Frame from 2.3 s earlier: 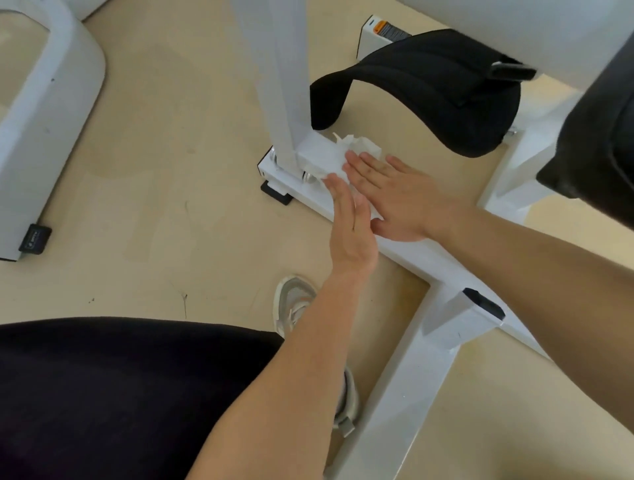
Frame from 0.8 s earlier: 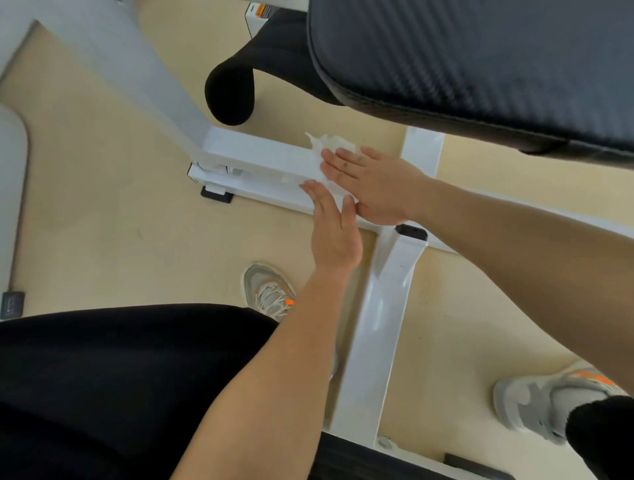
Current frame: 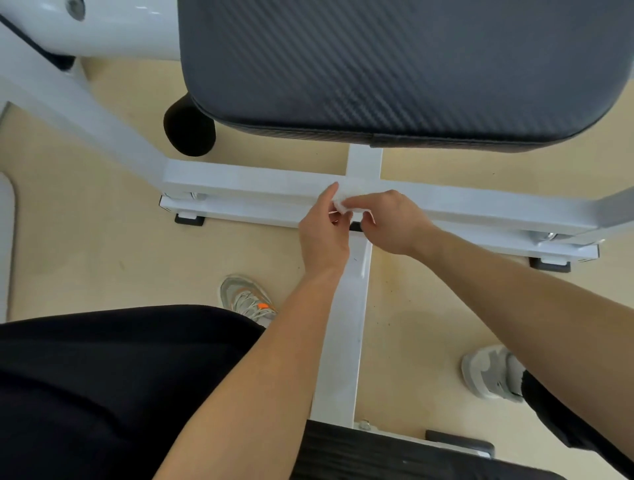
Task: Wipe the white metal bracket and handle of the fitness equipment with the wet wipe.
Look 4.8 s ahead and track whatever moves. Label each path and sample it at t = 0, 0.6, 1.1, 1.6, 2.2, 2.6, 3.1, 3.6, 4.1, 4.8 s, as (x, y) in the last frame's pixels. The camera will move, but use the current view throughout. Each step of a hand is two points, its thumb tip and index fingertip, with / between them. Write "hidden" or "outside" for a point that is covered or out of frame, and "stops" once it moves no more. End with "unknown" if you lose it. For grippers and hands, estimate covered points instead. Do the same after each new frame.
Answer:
white wet wipe: (342, 206) (352, 210) (356, 210) (370, 218) (377, 219) (390, 220) (371, 211) (404, 222) (461, 197) (438, 199)
left hand: (346, 212)/(338, 190) (338, 202)/(331, 205) (343, 206)/(347, 207) (356, 209)/(356, 208) (361, 208)/(363, 209) (375, 207)/(378, 209) (363, 204)/(354, 202) (385, 201)/(369, 197) (446, 177)/(440, 172) (421, 203)/(426, 179)
right hand: (375, 214)/(342, 201) (388, 224)/(373, 213) (364, 239)/(348, 212) (390, 239)/(381, 221) (400, 243)/(386, 238) (403, 244)/(388, 241) (384, 219)/(384, 194) (437, 222)/(438, 221) (506, 227)/(493, 214) (417, 229)/(432, 207)

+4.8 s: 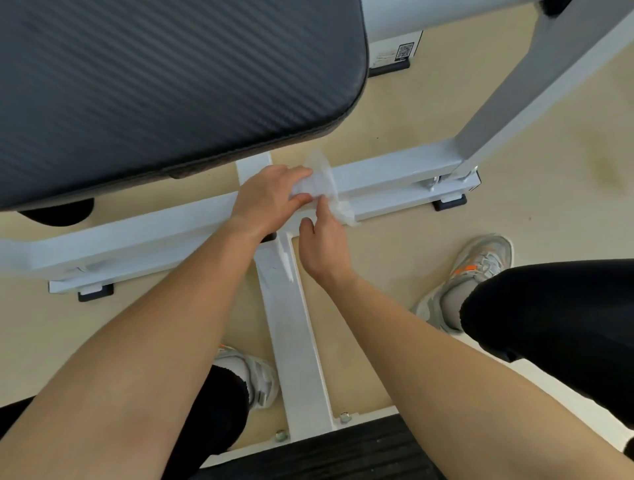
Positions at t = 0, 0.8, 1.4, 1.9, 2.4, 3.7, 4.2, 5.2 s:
white wet wipe: (322, 185) (287, 191) (301, 185) (292, 192) (330, 180) (442, 150) (416, 156) (344, 241)
left hand: (309, 193)/(306, 169) (271, 193)/(280, 170) (294, 179)/(287, 197) (279, 180)/(280, 181) (322, 169)/(318, 177) (443, 142)/(425, 159) (418, 147)/(404, 165) (341, 230)/(342, 225)
right hand: (312, 221)/(320, 194) (281, 206)/(275, 222) (299, 189)/(299, 210) unknown

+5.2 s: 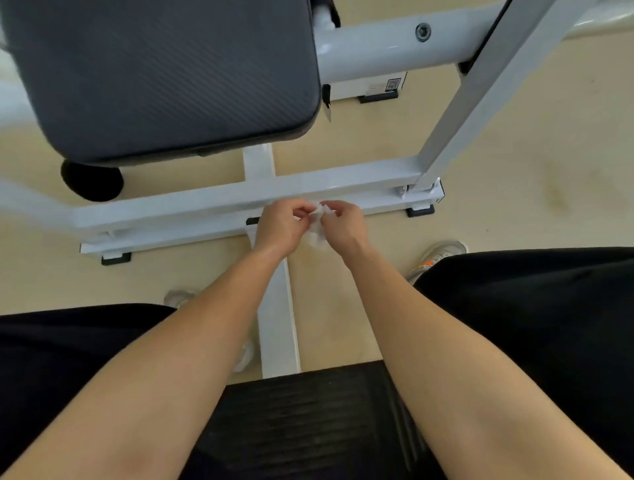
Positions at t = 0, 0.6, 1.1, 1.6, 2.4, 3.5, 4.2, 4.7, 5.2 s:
white wet wipe: (317, 224) (260, 265) (258, 242) (261, 243) (258, 235) (263, 248) (254, 259) (246, 244) (251, 240)
left hand: (314, 214)/(316, 211) (256, 267)/(256, 263) (245, 241)/(243, 239) (255, 251)/(254, 262) (248, 238)/(254, 249) (258, 248)/(255, 258) (245, 261)/(254, 257) (244, 246)/(242, 240) (243, 245)/(249, 236)
right hand: (323, 215)/(318, 209) (263, 262)/(264, 259) (269, 232)/(269, 229) (272, 242)/(274, 237) (266, 235)/(275, 231) (268, 250)/(274, 248) (258, 253)/(252, 253) (271, 248)/(260, 246) (285, 253)/(274, 256)

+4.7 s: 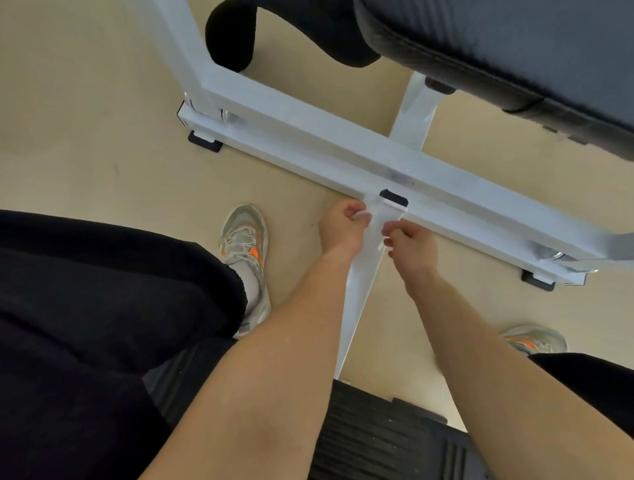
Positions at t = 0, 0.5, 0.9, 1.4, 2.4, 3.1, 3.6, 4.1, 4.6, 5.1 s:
white wet wipe: (369, 216) (372, 213) (366, 228) (390, 248) (396, 225) (387, 252) (367, 263) (366, 272) (366, 271) (361, 256)
left hand: (365, 217)/(366, 209) (361, 214)/(370, 208) (358, 224)/(361, 223) (384, 244)/(385, 235) (343, 223)/(345, 220) (366, 252)/(365, 238) (351, 255)/(355, 252) (361, 252)/(366, 251) (343, 248)/(349, 247) (349, 253)/(344, 253)
right hand: (396, 238)/(383, 228) (404, 251)/(390, 246) (400, 253)/(387, 246) (400, 247)/(401, 242) (398, 244)/(384, 226) (386, 255)/(391, 248) (387, 268)/(390, 262) (381, 265)/(377, 267) (396, 274)/(390, 269) (380, 258)/(375, 256)

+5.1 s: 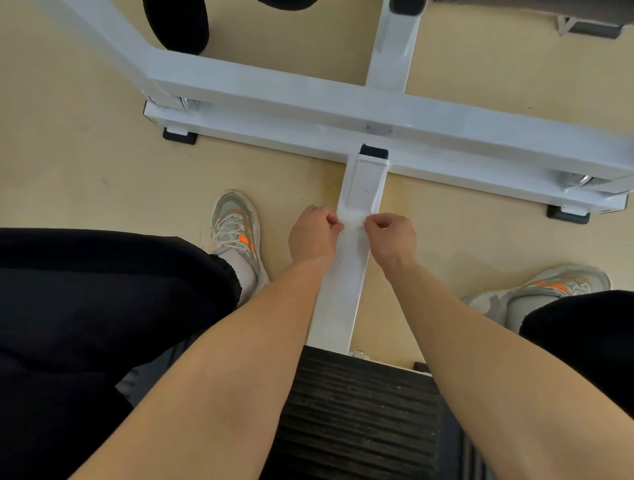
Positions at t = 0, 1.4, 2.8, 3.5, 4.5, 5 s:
white wet wipe: (352, 223) (344, 265) (333, 309) (348, 257) (389, 226) (393, 210)
left hand: (339, 222)/(334, 223) (333, 253)/(323, 271) (330, 305)/(318, 304) (344, 249)/(327, 254) (347, 225)/(351, 221) (350, 211)/(357, 215)
right hand: (372, 222)/(368, 221) (359, 261)/(358, 277) (340, 305)/(353, 319) (357, 255)/(364, 274) (395, 221)/(391, 221) (365, 234)/(380, 211)

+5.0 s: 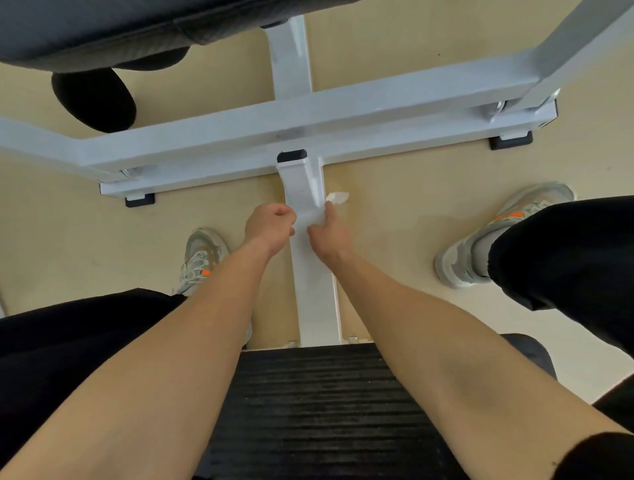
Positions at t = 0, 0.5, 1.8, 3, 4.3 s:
white wet wipe: (336, 199) (336, 204) (276, 215) (284, 213) (477, 113)
left hand: (290, 216)/(298, 216) (278, 222)/(286, 224) (283, 234)/(291, 233) (279, 216)/(283, 216) (387, 174)/(392, 173)
right hand: (316, 229)/(326, 203) (321, 242)/(317, 224) (314, 215)/(310, 210) (321, 216)/(313, 212) (454, 154)/(468, 119)

